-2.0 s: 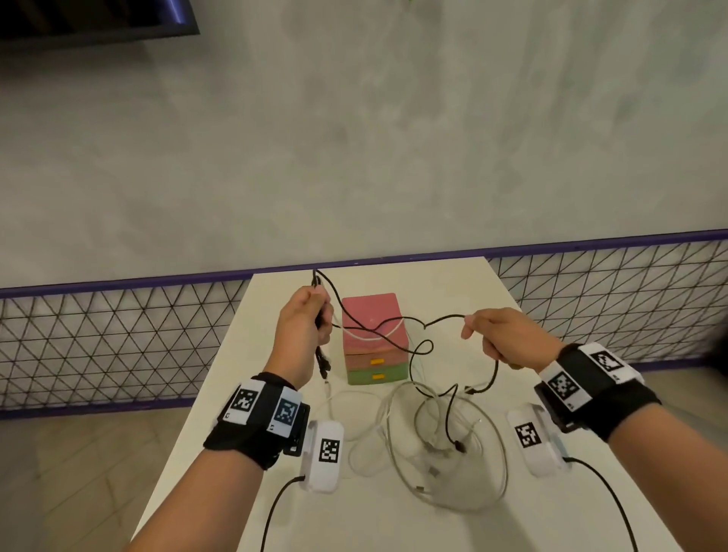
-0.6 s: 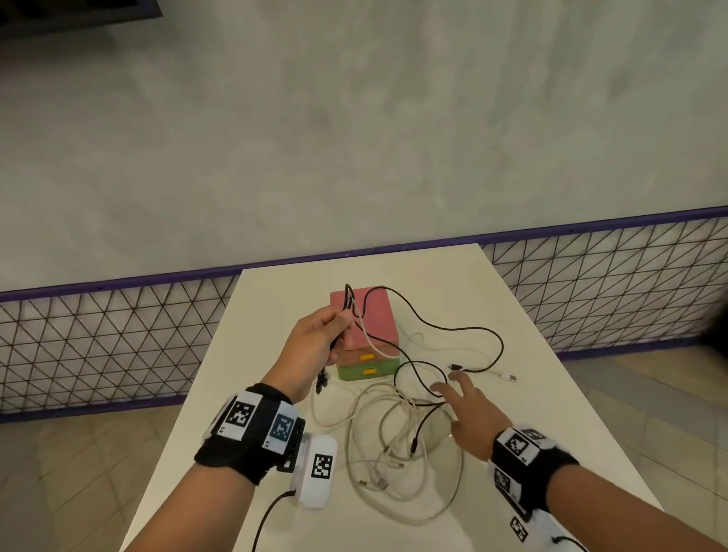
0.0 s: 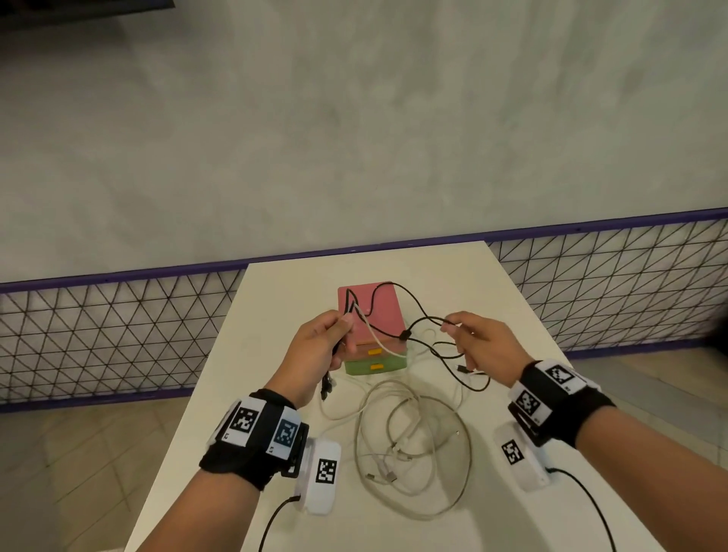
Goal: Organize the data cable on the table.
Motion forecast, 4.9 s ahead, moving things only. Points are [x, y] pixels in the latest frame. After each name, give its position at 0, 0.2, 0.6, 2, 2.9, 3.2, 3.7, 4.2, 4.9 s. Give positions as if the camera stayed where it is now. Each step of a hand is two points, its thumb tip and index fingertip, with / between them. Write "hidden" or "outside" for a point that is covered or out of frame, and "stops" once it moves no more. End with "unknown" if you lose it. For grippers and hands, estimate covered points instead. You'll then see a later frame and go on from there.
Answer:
bunch of black and white data cables: [404, 355] [398, 359] [399, 364] [413, 367] [411, 375] [410, 370] [417, 368] [413, 366] [402, 386]
left hand: [347, 317]/[355, 332] [337, 315]/[345, 329] [337, 314]/[344, 327] [332, 317]/[340, 331] [346, 334]/[355, 352] [342, 334]/[350, 351] [347, 322]/[357, 336] [342, 328]/[349, 346] [371, 337]/[373, 358]
right hand: [448, 324]/[441, 327] [441, 329]/[430, 332] [437, 336]/[427, 342] [415, 470]/[396, 455] [391, 482]/[383, 468] [398, 419]/[399, 427] [395, 481]/[382, 455] [394, 429]/[380, 426] [445, 342]/[427, 312]

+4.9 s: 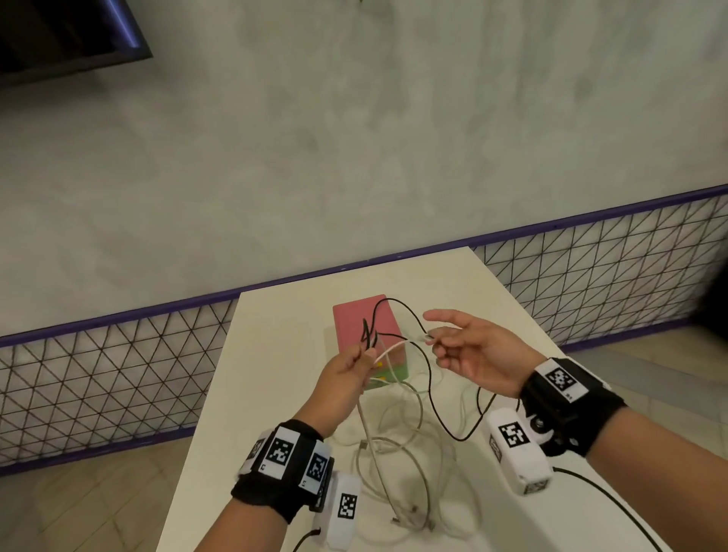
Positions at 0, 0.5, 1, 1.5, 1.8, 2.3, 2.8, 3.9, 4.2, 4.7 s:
bunch of black and white data cables: [407, 393] [410, 398] [415, 411] [417, 411] [423, 427] [420, 428] [418, 398] [413, 374] [405, 388] [403, 349]
left hand: [372, 349]/[376, 369] [367, 347]/[380, 360] [368, 345]/[381, 358] [365, 352]/[367, 372] [380, 366]/[386, 382] [384, 378]/[401, 392] [370, 359]/[370, 381] [344, 308]/[337, 331] [388, 340]/[392, 363] [274, 264]/[279, 284]
right hand: [443, 345]/[422, 319] [417, 330]/[400, 340] [399, 386]/[394, 391] [413, 388]/[420, 393] [401, 395]/[407, 397] [393, 394]/[399, 399] [431, 384]/[434, 397] [465, 380]/[477, 338] [383, 361]/[375, 356] [448, 396]/[448, 409]

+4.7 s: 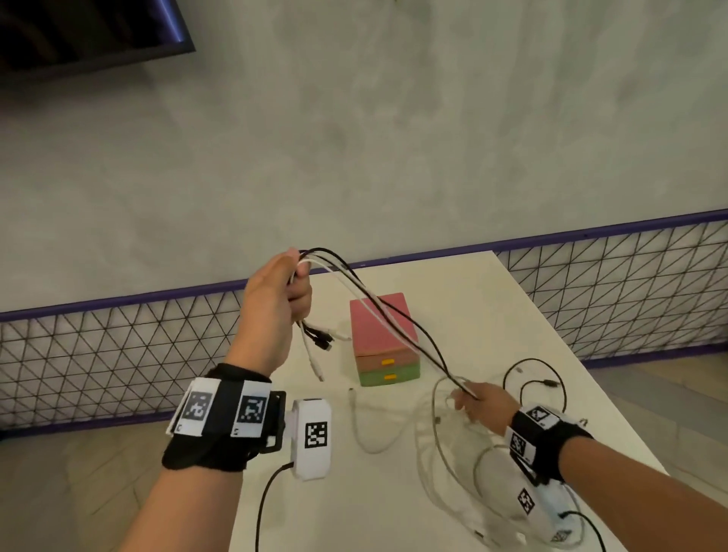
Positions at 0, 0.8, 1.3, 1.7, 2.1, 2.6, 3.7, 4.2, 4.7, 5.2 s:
bunch of black and white data cables: [415, 347] [425, 347] [426, 349] [425, 358] [438, 381] [437, 342] [427, 370] [427, 335] [431, 372] [438, 377]
left hand: [295, 254]/[298, 273] [338, 299]/[342, 312] [334, 319]/[338, 330] [367, 320]/[373, 343] [390, 325]/[383, 358] [318, 257]/[303, 291] [307, 247]/[292, 281] [315, 275]/[306, 308] [333, 293]/[325, 324] [338, 310]/[330, 340]
right hand: [458, 398]/[457, 411] [378, 424]/[368, 395] [426, 449]/[412, 430] [383, 368]/[380, 372] [417, 379]/[440, 380] [479, 407]/[464, 377] [487, 431]/[480, 400] [490, 320]/[483, 306] [545, 447]/[525, 430] [514, 537]/[503, 524]

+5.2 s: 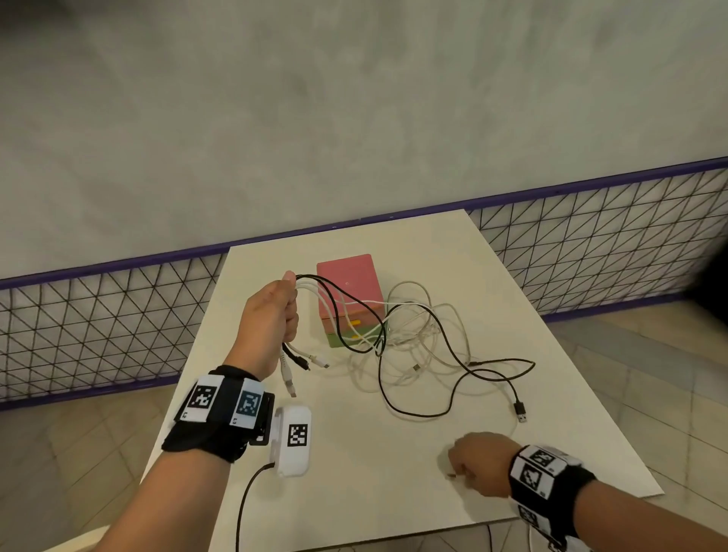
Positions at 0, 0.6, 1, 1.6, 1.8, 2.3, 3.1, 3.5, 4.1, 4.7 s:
bunch of black and white data cables: [392, 336] [428, 358] [412, 369] [422, 359] [442, 366] [410, 335] [419, 329] [414, 352] [410, 341] [380, 350]
left hand: [290, 273]/[281, 304] [353, 333]/[358, 359] [288, 312]/[282, 355] [290, 342]/[269, 374] [342, 348]/[332, 381] [325, 331]/[305, 378] [328, 356]/[325, 371] [343, 380]/[356, 374] [363, 345]/[328, 369] [358, 283]/[348, 315]
right hand: [466, 474]/[458, 464] [358, 369]/[356, 316] [397, 372]/[399, 383] [385, 389]/[391, 359] [322, 379]/[322, 342] [401, 288]/[442, 306] [409, 293]/[459, 295] [380, 318]/[395, 337] [390, 289]/[439, 304] [355, 279]/[372, 321]

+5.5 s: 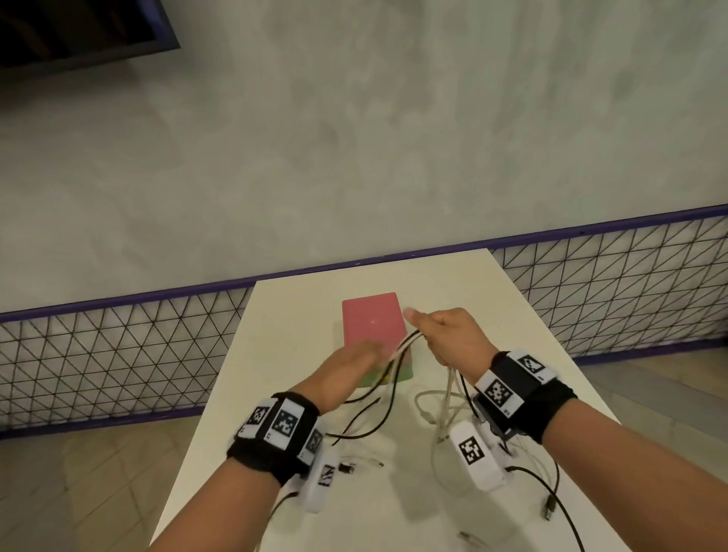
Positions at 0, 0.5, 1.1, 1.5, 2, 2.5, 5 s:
bunch of black and white data cables: [415, 370] [399, 343] [369, 364] [361, 362] [367, 359] [354, 350] [342, 377]
left hand: [396, 349]/[409, 359] [342, 270]/[335, 300] [309, 270]/[304, 301] [325, 265]/[308, 297] [318, 251]/[303, 284] [237, 219]/[240, 252] [251, 275]/[262, 289]
right hand: [407, 311]/[445, 336] [463, 390]/[446, 358] [488, 424]/[496, 394] [439, 344]/[425, 325] [407, 362]/[406, 375] [527, 408]/[534, 446] [545, 393]/[558, 382]

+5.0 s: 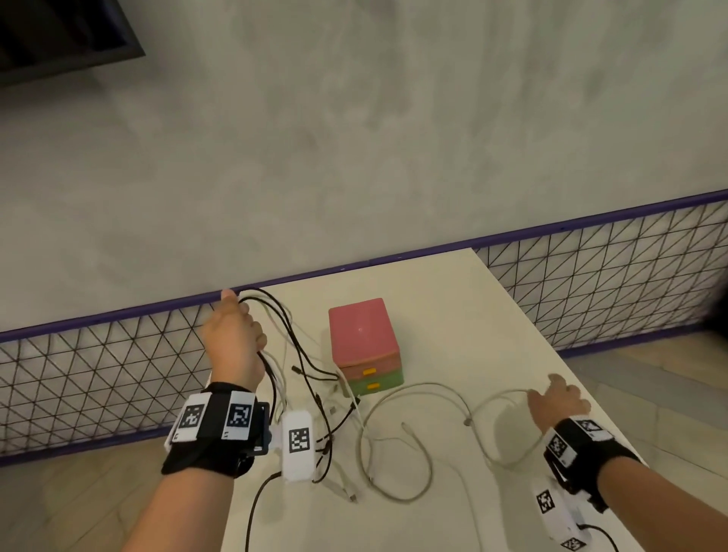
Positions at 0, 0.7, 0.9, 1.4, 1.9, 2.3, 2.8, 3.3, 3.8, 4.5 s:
bunch of black and white data cables: [330, 393] [326, 391] [323, 367] [347, 361] [363, 347] [365, 354] [369, 360] [376, 390] [382, 381] [378, 343]
left hand: [229, 292]/[242, 307] [246, 266]/[257, 294] [254, 267]/[254, 284] [319, 264]/[326, 279] [279, 235]/[279, 244] [244, 239]/[242, 245] [239, 324]/[232, 330] [277, 433]/[291, 439] [406, 372]/[407, 359] [332, 325]/[315, 332]
right hand: [535, 393]/[547, 381] [412, 485]/[410, 472] [412, 406]/[407, 415] [365, 373]/[352, 323] [399, 430]/[416, 463] [433, 434]/[470, 463] [471, 353]/[502, 388] [441, 338]/[484, 363] [404, 322]/[437, 360] [472, 360]/[490, 397]

